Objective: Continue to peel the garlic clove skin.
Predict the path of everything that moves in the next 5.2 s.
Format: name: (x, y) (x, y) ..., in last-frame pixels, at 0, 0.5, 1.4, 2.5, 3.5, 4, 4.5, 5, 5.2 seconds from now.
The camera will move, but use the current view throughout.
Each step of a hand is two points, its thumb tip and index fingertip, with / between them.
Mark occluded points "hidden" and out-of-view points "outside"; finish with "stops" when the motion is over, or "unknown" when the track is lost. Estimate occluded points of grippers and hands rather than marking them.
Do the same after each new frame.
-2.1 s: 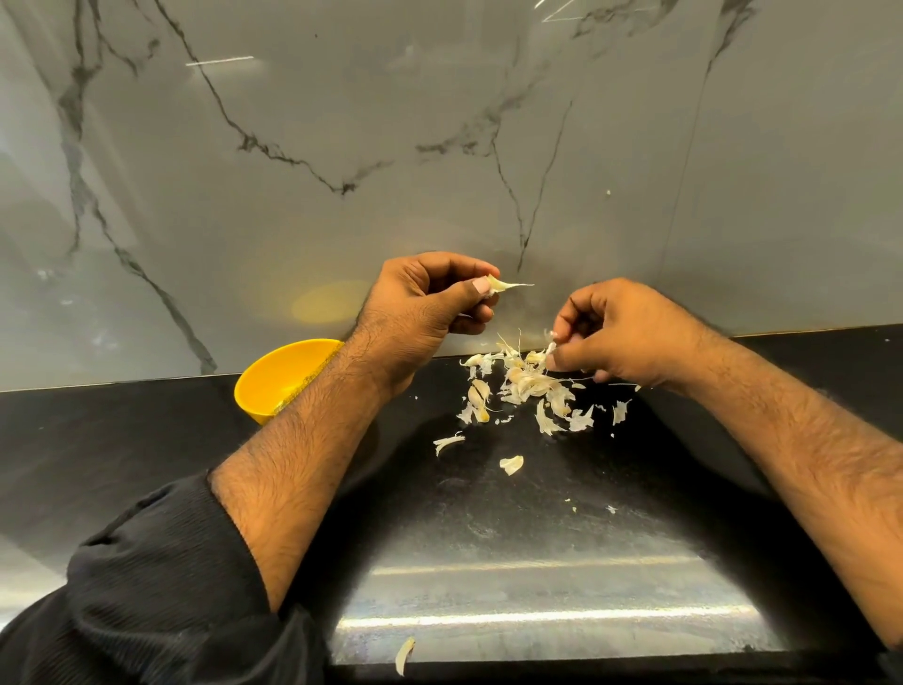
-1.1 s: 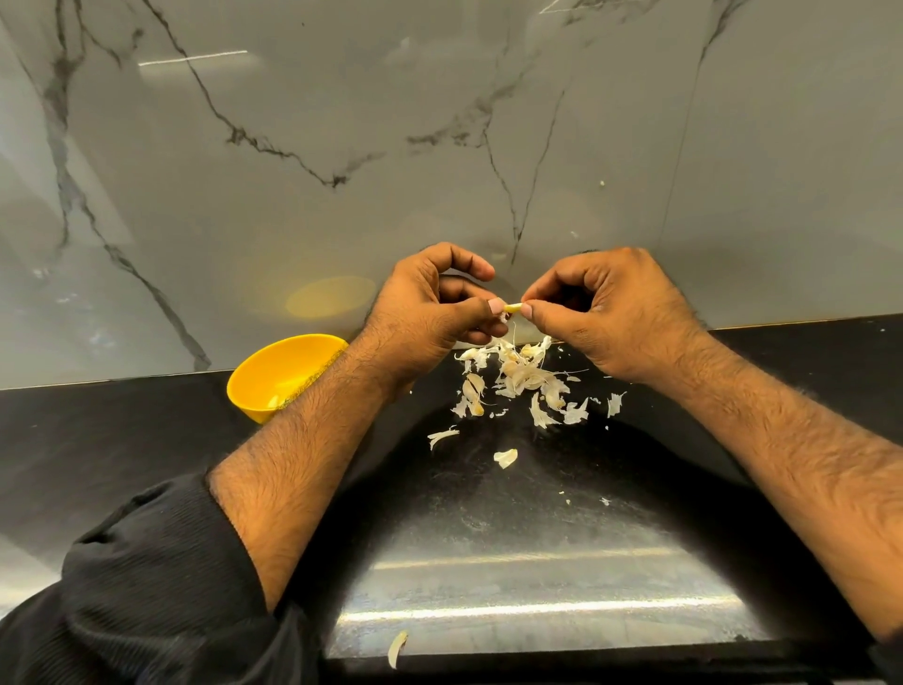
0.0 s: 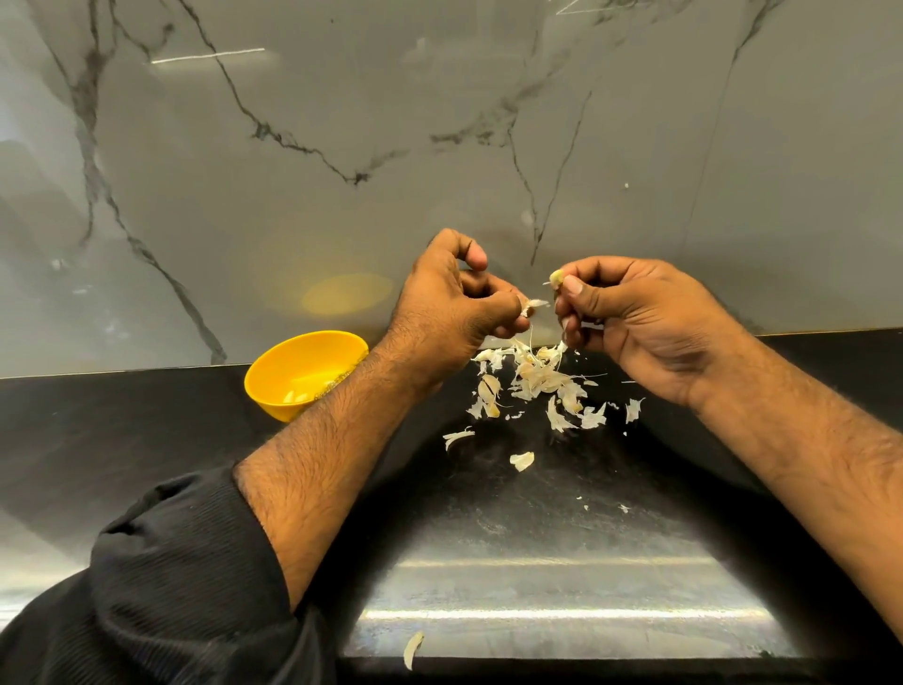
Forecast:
small garlic clove: (557, 278) (540, 277) (539, 283) (542, 297) (528, 284) (537, 296) (546, 294) (555, 293) (558, 292)
left hand: (502, 307)/(478, 268) (523, 292)/(528, 287) (532, 299)/(529, 283) (534, 299)/(538, 292) (521, 292)/(517, 281) (529, 302)/(527, 290) (543, 313)/(541, 299) (546, 303)/(549, 292) (538, 302)/(540, 287)
right hand: (566, 292)/(550, 291) (557, 289)/(549, 293) (552, 302)/(534, 308) (549, 299)/(549, 305) (558, 299)/(556, 327) (552, 285)/(533, 305) (548, 302)/(548, 308) (565, 305)/(557, 314) (566, 300)/(556, 303)

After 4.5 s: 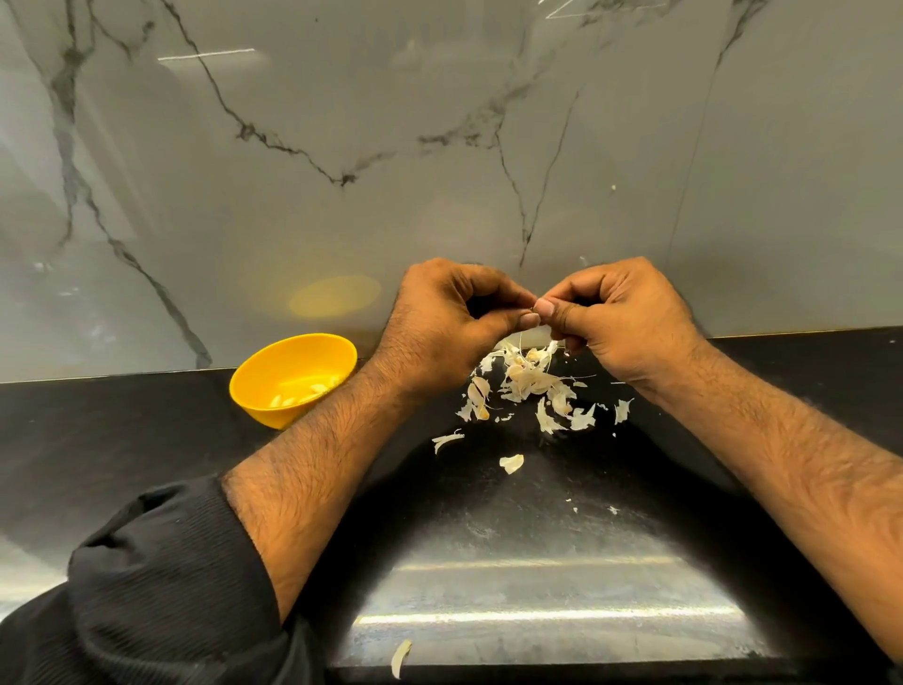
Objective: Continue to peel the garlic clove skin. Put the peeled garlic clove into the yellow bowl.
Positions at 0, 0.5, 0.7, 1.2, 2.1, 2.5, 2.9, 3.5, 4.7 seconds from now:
small garlic clove: (534, 296) (543, 294) (547, 294) (537, 289) (505, 275) (503, 277) (507, 285) (518, 304) (535, 357)
left hand: (532, 315)/(529, 301) (535, 304)/(537, 294) (526, 303)/(529, 288) (521, 301)/(522, 290) (497, 285)/(497, 268) (491, 283)/(501, 271) (495, 292)/(504, 280) (507, 305)/(502, 283) (505, 327)/(485, 325)
right hand: (537, 304)/(537, 310) (554, 307)/(545, 315) (555, 302)/(545, 304) (553, 291)/(539, 303) (553, 287)/(538, 303) (534, 353)/(535, 343) (537, 320)/(556, 331) (530, 314)/(522, 300) (557, 330)/(558, 314)

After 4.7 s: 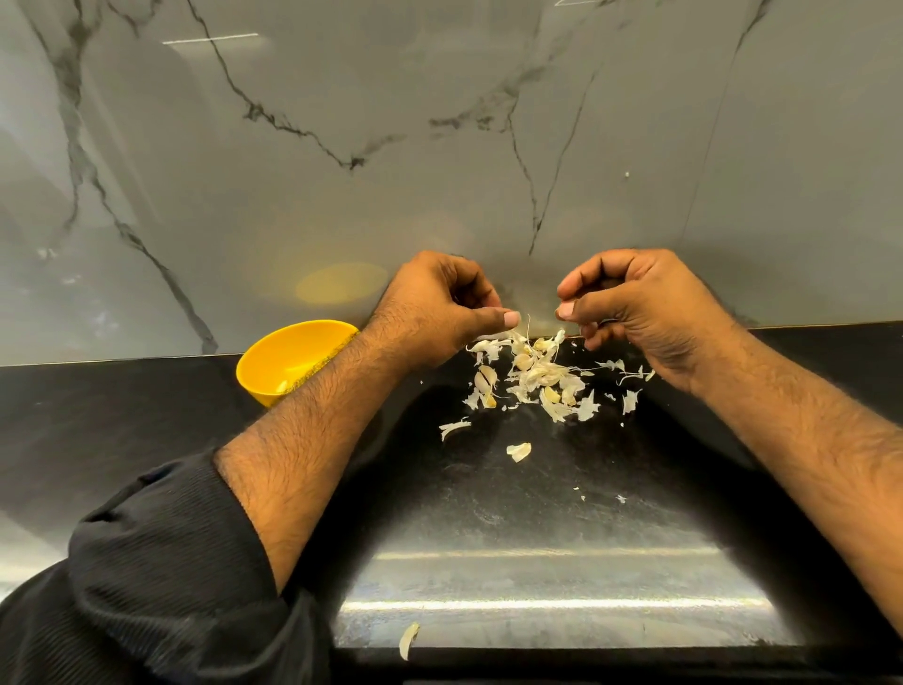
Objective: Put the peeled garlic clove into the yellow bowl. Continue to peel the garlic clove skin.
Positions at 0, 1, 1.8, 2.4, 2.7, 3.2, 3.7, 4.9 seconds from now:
left hand: (514, 315)/(493, 313) (521, 317)/(513, 305) (509, 305)/(507, 301) (511, 306)/(505, 298) (491, 292)/(494, 284) (473, 291)/(483, 265) (487, 330)/(462, 328) (259, 250)/(259, 261)
right hand: (566, 319)/(567, 303) (546, 352)/(550, 343) (537, 335)/(529, 326) (535, 329)/(539, 324) (522, 320)/(531, 317) (519, 313)/(512, 301) (533, 344)/(529, 329) (339, 332)/(328, 321)

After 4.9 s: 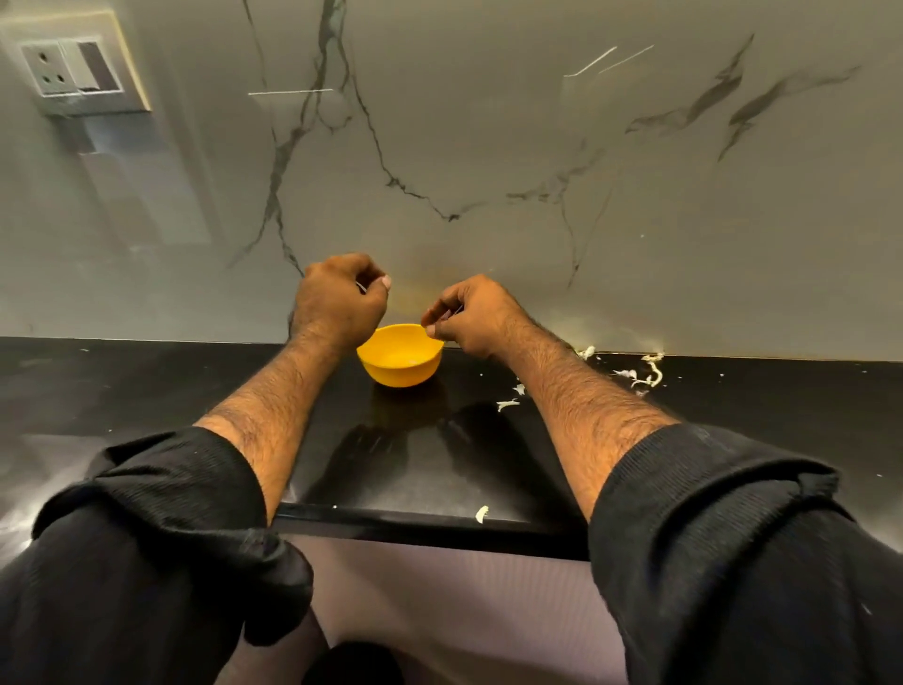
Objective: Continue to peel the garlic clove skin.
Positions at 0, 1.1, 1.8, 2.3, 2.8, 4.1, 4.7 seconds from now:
left hand: (388, 271)/(383, 278) (546, 296)/(540, 295) (554, 324)/(551, 319) (529, 324)/(524, 319) (540, 312)/(528, 316) (568, 320)/(550, 326) (563, 322)/(558, 318)
right hand: (431, 330)/(425, 322) (579, 346)/(574, 340) (586, 333)/(581, 332) (528, 359)/(546, 364) (564, 344)/(571, 335) (609, 364)/(601, 365) (592, 332)/(589, 323)

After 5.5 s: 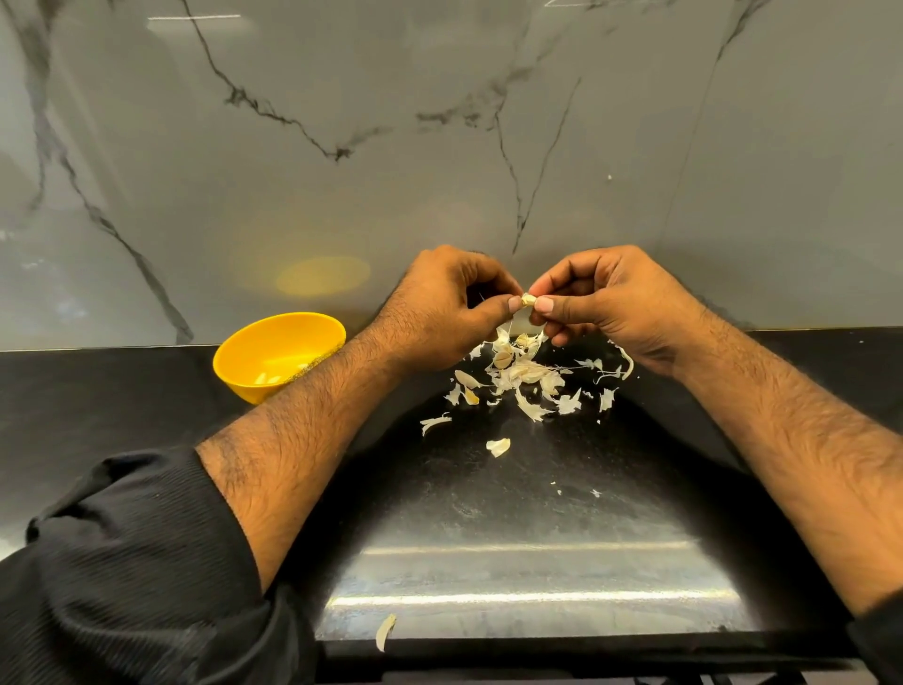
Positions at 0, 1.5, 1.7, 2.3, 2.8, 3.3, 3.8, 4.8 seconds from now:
slender garlic clove: (529, 299) (544, 313) (539, 302) (539, 287) (535, 293) (528, 290) (544, 266) (523, 286)
left hand: (514, 296)/(516, 295) (502, 296)/(506, 306) (493, 306)/(483, 291) (516, 300)/(516, 296) (518, 307)/(520, 301) (513, 300)/(512, 301) (495, 308)/(476, 300) (509, 295)/(508, 282)
right hand: (544, 309)/(538, 300) (552, 304)/(545, 263) (553, 297)/(543, 263) (559, 291)/(544, 274) (552, 296)/(543, 279) (540, 293)/(528, 292) (556, 275)/(542, 289) (542, 293)/(529, 295)

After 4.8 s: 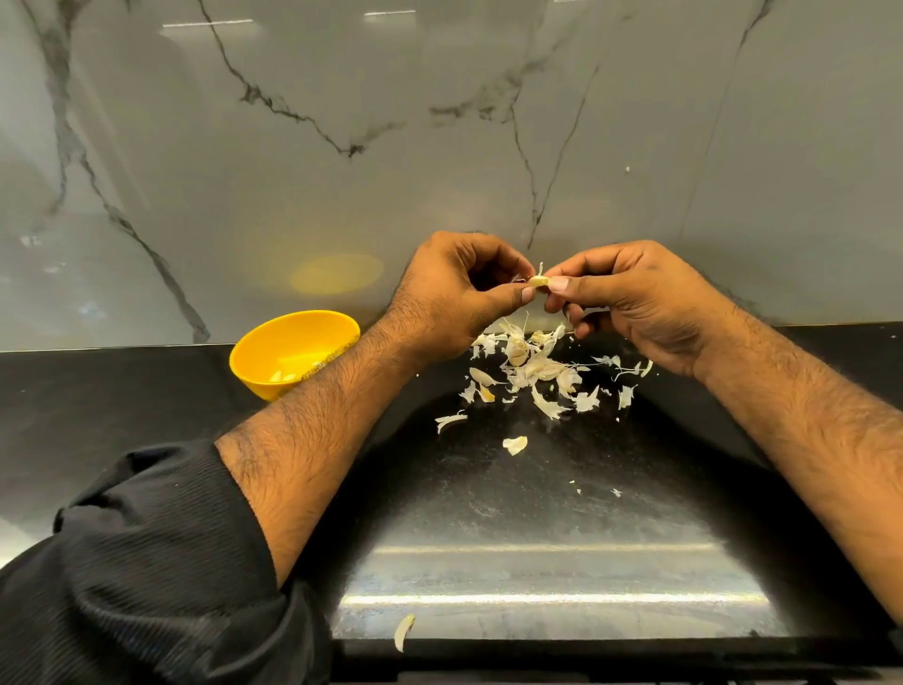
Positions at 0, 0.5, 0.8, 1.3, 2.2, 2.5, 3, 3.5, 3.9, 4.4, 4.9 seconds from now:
slender garlic clove: (539, 281) (541, 281) (538, 282) (518, 253) (540, 288) (537, 276) (535, 288) (536, 300) (536, 302) (539, 298) (543, 266)
left hand: (525, 291)/(523, 278) (525, 287)/(528, 275) (528, 297)/(530, 284) (506, 274)/(513, 261) (524, 299)/(526, 297) (519, 289)/(526, 284) (514, 293)/(519, 291) (516, 295)/(521, 293) (518, 294)/(520, 295) (519, 296)/(521, 299) (516, 281)/(519, 280)
right hand: (558, 288)/(545, 290) (557, 290)/(546, 295) (557, 287)/(546, 296) (559, 333)/(564, 326) (556, 283)/(554, 295) (562, 317)/(565, 303) (554, 286)/(551, 291) (552, 293)/(553, 303) (551, 296)/(550, 307) (554, 291)/(555, 306) (567, 322)/(568, 311)

